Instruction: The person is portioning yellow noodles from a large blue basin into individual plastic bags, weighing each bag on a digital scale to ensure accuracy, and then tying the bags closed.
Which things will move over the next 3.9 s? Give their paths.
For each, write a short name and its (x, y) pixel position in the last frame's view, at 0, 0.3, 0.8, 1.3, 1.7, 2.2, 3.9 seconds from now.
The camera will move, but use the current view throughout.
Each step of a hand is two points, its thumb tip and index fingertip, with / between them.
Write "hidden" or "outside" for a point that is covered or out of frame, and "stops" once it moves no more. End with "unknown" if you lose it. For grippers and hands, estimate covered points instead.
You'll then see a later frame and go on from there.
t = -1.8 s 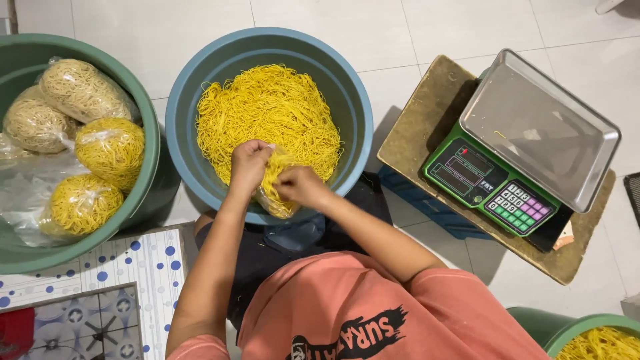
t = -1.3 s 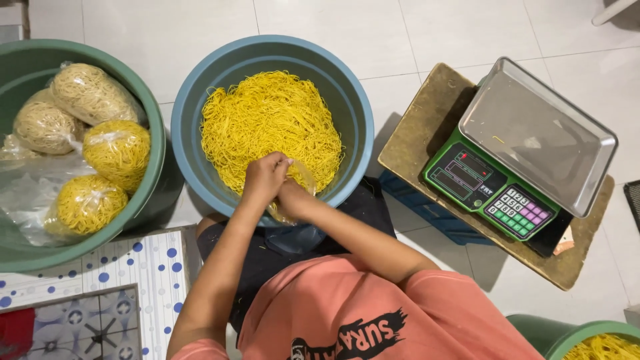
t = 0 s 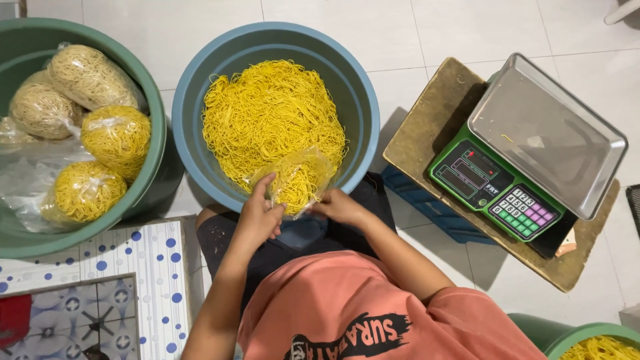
clear plastic bag of yellow noodles: (296, 184) (294, 184) (292, 181) (280, 182) (293, 177) (290, 173) (589, 134)
left hand: (280, 206)/(271, 179) (279, 206)/(270, 177) (277, 206)/(272, 178) (271, 208)/(267, 187) (263, 181)/(273, 183) (311, 188)/(311, 196) unknown
right hand: (312, 208)/(311, 213) (323, 189)/(320, 188) (289, 201)/(290, 202) (276, 194)/(273, 193) (305, 194)/(317, 152) (291, 206)/(312, 158) outside

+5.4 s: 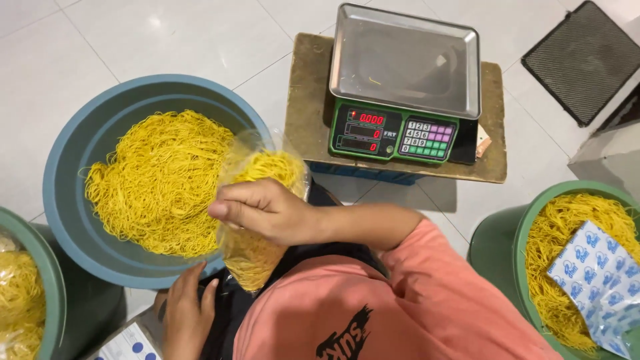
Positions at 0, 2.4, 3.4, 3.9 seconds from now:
clear plastic bag of yellow noodles: (260, 220) (401, 30) (411, 46) (411, 46)
left hand: (215, 284)/(202, 264) (203, 262)/(187, 246) (197, 253)/(193, 247) (197, 253)/(194, 247)
right hand: (223, 209)/(238, 226) outside (584, 74)/(566, 81) (442, 75)/(470, 1)

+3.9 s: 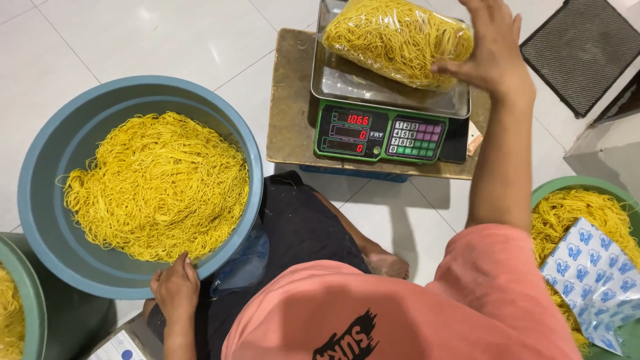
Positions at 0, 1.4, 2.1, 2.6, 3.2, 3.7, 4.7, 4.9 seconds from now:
clear plastic bag of yellow noodles: (398, 42) (369, 29) (417, 40) (406, 43) (413, 46) (404, 55) (401, 46) (394, 46)
left hand: (186, 261)/(183, 255) (186, 260)/(183, 254) (194, 258)/(186, 248) (306, 85)/(311, 70) (354, 85)/(348, 62) (359, 82)/(365, 49) (321, 41)/(323, 53) (326, 31)/(320, 41)
right hand: (431, 73)/outside (355, 44)/(343, 42) (386, 17)/(371, 5) (475, 40)/(469, 34) (490, 63)/(486, 54) (463, 73)/(455, 64) (361, 66)/(364, 5) (376, 65)/(381, 10)

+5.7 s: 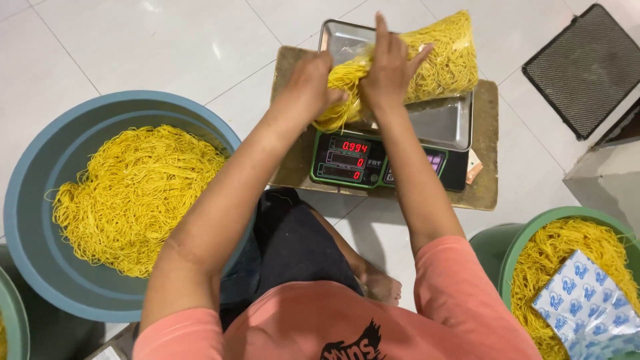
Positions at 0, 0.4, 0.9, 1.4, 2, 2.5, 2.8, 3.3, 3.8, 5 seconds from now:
clear plastic bag of yellow noodles: (420, 65) (422, 63) (423, 63) (424, 64) (421, 59) (439, 61) (432, 65) (433, 65) (420, 72) (429, 61)
handful of yellow noodles: (338, 95) (334, 101) (326, 109) (311, 117) (263, 112) (387, 47) (343, 103) (152, 163) (156, 262) hidden
left hand: (341, 97)/(329, 73) (314, 129)/(303, 111) (308, 149)/(290, 125) (283, 154)/(271, 144) (240, 123)/(233, 128) (386, 77)/(367, 69) (314, 133)/(301, 126) (144, 180)/(139, 185) (144, 276)/(123, 260) (302, 137)/(297, 99)
right hand: (380, 63)/(379, 12) (393, 53)/(391, 8) (390, 50)/(390, 11) (391, 57)/(385, 15) (376, 82)/(374, 20) (377, 29)/(383, 15) (440, 23)/(448, 7) (457, 12)/(435, 19) (410, 56)/(417, 27) (362, 158)/(372, 133)

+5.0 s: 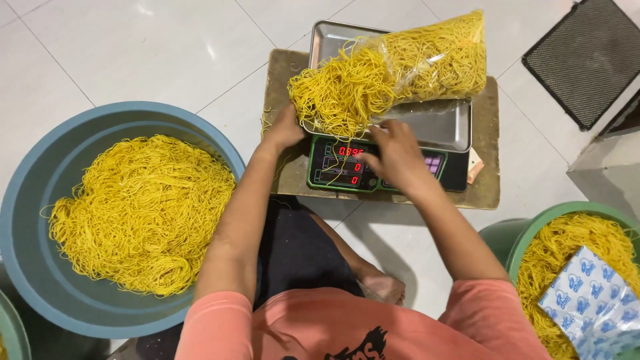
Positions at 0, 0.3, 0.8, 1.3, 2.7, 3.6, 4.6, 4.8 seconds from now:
left hand: (299, 137)/(293, 99) (297, 125)/(299, 105) (391, 85)/(399, 88) (332, 109)/(340, 102) (379, 124)/(388, 126) (238, 198)/(243, 188) (203, 265)/(205, 264) (194, 249)/(194, 238)
right hand: (359, 156)/(369, 130) (338, 160)/(349, 132) (371, 90)/(396, 50) (420, 106)/(420, 93) (453, 129)/(428, 115) (564, 44)/(532, 76) (434, 116)/(436, 103) (411, 133)/(407, 119)

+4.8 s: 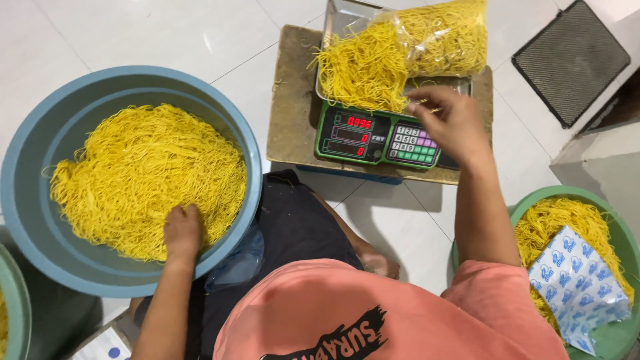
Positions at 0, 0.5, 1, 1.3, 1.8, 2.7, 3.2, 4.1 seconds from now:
few yellow noodle strands: hidden hidden hidden hidden hidden (97, 202) (107, 191) (85, 95)
left hand: (191, 224)/(191, 214) (158, 213)/(163, 199) (87, 208)/(79, 196) (52, 227)/(41, 208) (134, 267)/(132, 249) (156, 229)/(141, 211) (155, 219)/(152, 216) (215, 245)/(214, 234)
right hand: (413, 109)/(410, 96) (329, 147)/(323, 136) (149, 233)/(128, 173) (139, 230)/(132, 227) (185, 255)/(190, 252) (79, 171)/(62, 165) (69, 185)/(40, 183) (95, 44)/(59, 28)

